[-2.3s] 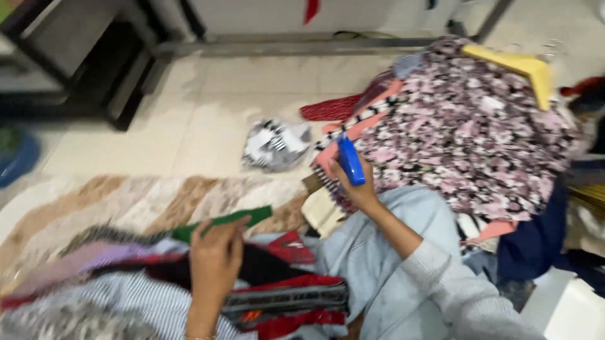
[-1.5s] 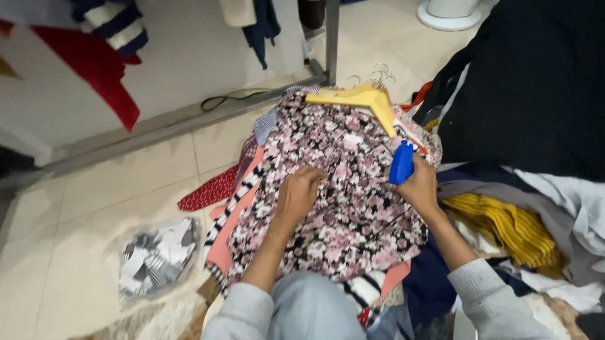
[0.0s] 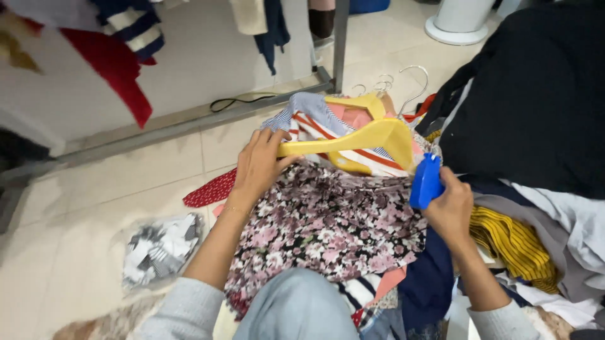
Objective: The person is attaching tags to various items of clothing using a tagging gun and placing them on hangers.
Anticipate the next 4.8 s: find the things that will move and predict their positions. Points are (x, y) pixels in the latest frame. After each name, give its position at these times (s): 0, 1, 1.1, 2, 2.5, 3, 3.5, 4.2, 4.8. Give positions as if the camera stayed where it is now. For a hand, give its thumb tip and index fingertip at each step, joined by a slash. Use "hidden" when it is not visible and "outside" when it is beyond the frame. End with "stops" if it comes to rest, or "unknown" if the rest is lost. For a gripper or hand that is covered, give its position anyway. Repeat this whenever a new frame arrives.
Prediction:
blue tagging gun: (425, 181) (360, 278) (368, 244) (347, 240) (356, 238) (390, 174) (367, 237) (233, 303) outside
pink floral dress on yellow hanger: (331, 212) (306, 312) (314, 313) (294, 296) (299, 292) (301, 297) (293, 291) outside outside
red and navy striped cardigan on hanger: (345, 151) (276, 233) (281, 229) (276, 206) (272, 205) (335, 184) (266, 236) stops
left hand: (301, 160)/(289, 141) outside outside outside/(196, 338) outside/(203, 316) outside outside/(184, 331) outside unknown
right hand: (426, 189)/(432, 180) (341, 301)/(331, 262) (346, 257)/(344, 248) (340, 268)/(334, 236) (361, 256)/(341, 235) (388, 192)/(390, 181) (349, 262)/(340, 240) (224, 331)/(208, 294) outside

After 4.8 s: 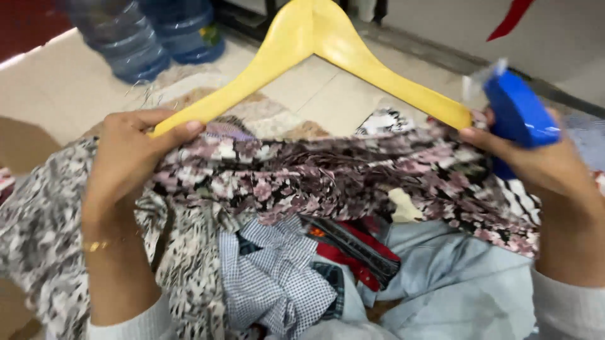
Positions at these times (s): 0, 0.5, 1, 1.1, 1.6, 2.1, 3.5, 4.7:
blue tagging gun: (518, 111) (403, 186) (350, 189) (346, 183) (365, 192) (426, 163) (441, 154) (421, 175)
pink floral dress on yellow hanger: (321, 175) (302, 235) (311, 239) (312, 239) (313, 231) stops
black and white striped tag: hidden hidden hidden hidden hidden hidden (409, 108) (389, 171)
left hand: (200, 125)/(202, 116) (227, 210)/(225, 213) (281, 199)/(272, 198) (279, 198)/(270, 197) (298, 212)/(296, 204) (370, 183)/(370, 182) (407, 108)/(404, 109) (389, 172)/(386, 178)
right hand: (464, 132)/(486, 123) (382, 203)/(393, 194) (340, 211)/(342, 191) (335, 206)/(340, 186) (353, 199)/(362, 184) (408, 168)/(412, 156) (427, 156)/(433, 155) (400, 184)/(406, 176)

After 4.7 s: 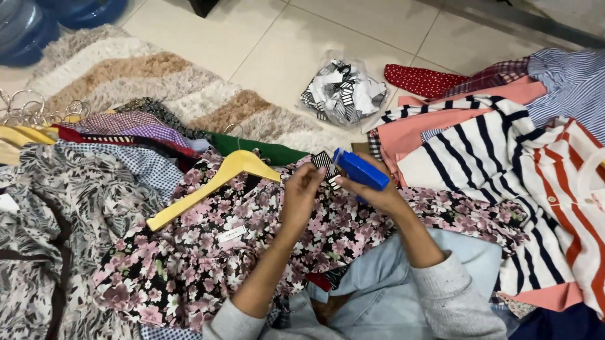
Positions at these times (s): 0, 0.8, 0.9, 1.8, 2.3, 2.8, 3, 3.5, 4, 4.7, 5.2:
blue tagging gun: (361, 171) (361, 174) (363, 174) (317, 213) (281, 224) (281, 226) (279, 226) (275, 227) stops
black and white striped tag: (325, 167) (326, 170) (327, 171) (290, 225) (257, 244) (257, 246) (255, 246) stops
left hand: (324, 170)/(324, 175) (325, 173)/(326, 171) (324, 175)/(326, 172) (230, 238)/(237, 226) (219, 243)/(223, 240) (224, 246)/(227, 239) (225, 245)/(228, 240) (225, 246)/(228, 241) (224, 246)/(227, 241) (221, 247)/(224, 240) (227, 247)/(226, 239)
right hand: (337, 186)/(344, 174) (332, 180)/(338, 168) (330, 177)/(336, 165) (297, 232)/(290, 208) (267, 236)/(262, 225) (265, 238)/(261, 227) (264, 238)/(258, 226) (260, 239)/(255, 231) (255, 240)/(256, 235) (258, 235)/(254, 229) (261, 235)/(254, 231)

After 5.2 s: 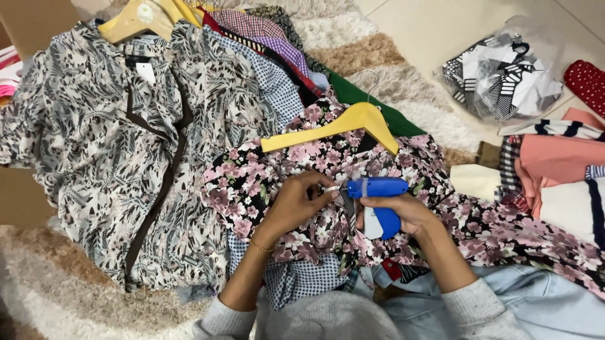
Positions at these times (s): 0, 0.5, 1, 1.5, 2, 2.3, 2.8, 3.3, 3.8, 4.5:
black and white striped tag: (347, 208) (348, 208) (352, 213) (354, 213) (356, 215) (355, 215) (357, 216) (349, 211) stops
left hand: (336, 200)/(334, 191) (337, 202)/(337, 192) (335, 193)/(341, 195) (335, 192)/(341, 194) (338, 193)/(342, 195) (337, 194)/(343, 194) (342, 196)/(346, 195) (345, 204)/(343, 195) (347, 198)/(345, 193) (347, 201)/(345, 190)
right hand: (364, 200)/(352, 191) (364, 198)/(350, 195) (367, 201)/(351, 196) (369, 202)/(351, 193) (370, 202)/(353, 195) (371, 204)/(354, 198) (365, 204)/(353, 199) (364, 206)/(352, 193) (361, 207)/(357, 208) (363, 202)/(355, 199)

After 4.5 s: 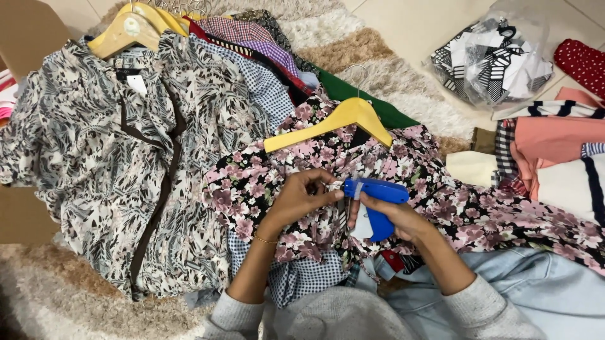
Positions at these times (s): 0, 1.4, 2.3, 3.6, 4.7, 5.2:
blue tagging gun: (374, 198) (406, 190) (387, 192) (444, 158) (594, 145) outside
pink floral dress on yellow hanger: (334, 208) (334, 208) (334, 208) (350, 186) (404, 163) (454, 93)
black and white striped tag: (344, 208) (344, 208) (352, 209) (356, 197) (409, 166) (493, 86)
left hand: (340, 197)/(338, 187) (344, 194)/(339, 187) (349, 216)/(340, 182) (290, 148)/(282, 115) (368, 129)/(363, 80) outside
right hand: (357, 197)/(349, 195) (392, 192)/(383, 191) (359, 213)/(366, 204) (422, 174)/(444, 155) (551, 157)/(590, 123) outside

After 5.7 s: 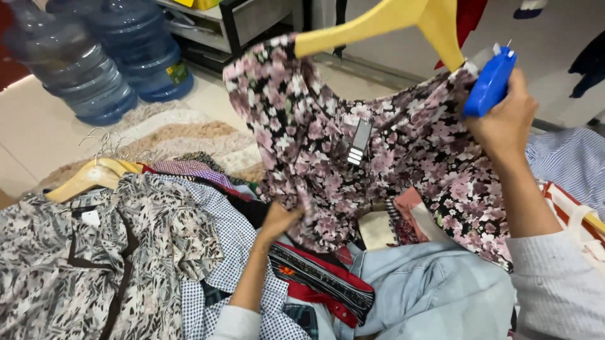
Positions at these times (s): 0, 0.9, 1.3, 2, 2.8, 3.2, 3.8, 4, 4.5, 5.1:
blue tagging gun: (490, 83) (224, 135) (146, 161) (214, 178) (523, 294) outside outside outside outside (573, 215)
pink floral dress on yellow hanger: (364, 151) (163, 277) (146, 277) (279, 233) stops
red and navy striped cardigan on hanger: (572, 217) (572, 217) (572, 217) (572, 217) (572, 217) (557, 252) (573, 245) (593, 236) (577, 212) (435, 175)
black and white striped tag: (359, 142) (148, 218) (78, 227) (89, 232) hidden hidden hidden hidden hidden hidden
left hand: (305, 210)/(303, 207) outside outside (166, 294)/(155, 281) (457, 251)/(470, 259) (544, 227)/(561, 233) (544, 218)/(542, 190) (561, 204)/(552, 175) (527, 194)/(523, 174) (368, 162)/(362, 163)
right hand: (458, 93)/(486, 77) (207, 153)/(222, 135) (146, 186)/(153, 166) (199, 183)/(206, 178) (496, 282)/(504, 276) outside outside outside outside (525, 207)/(556, 198)

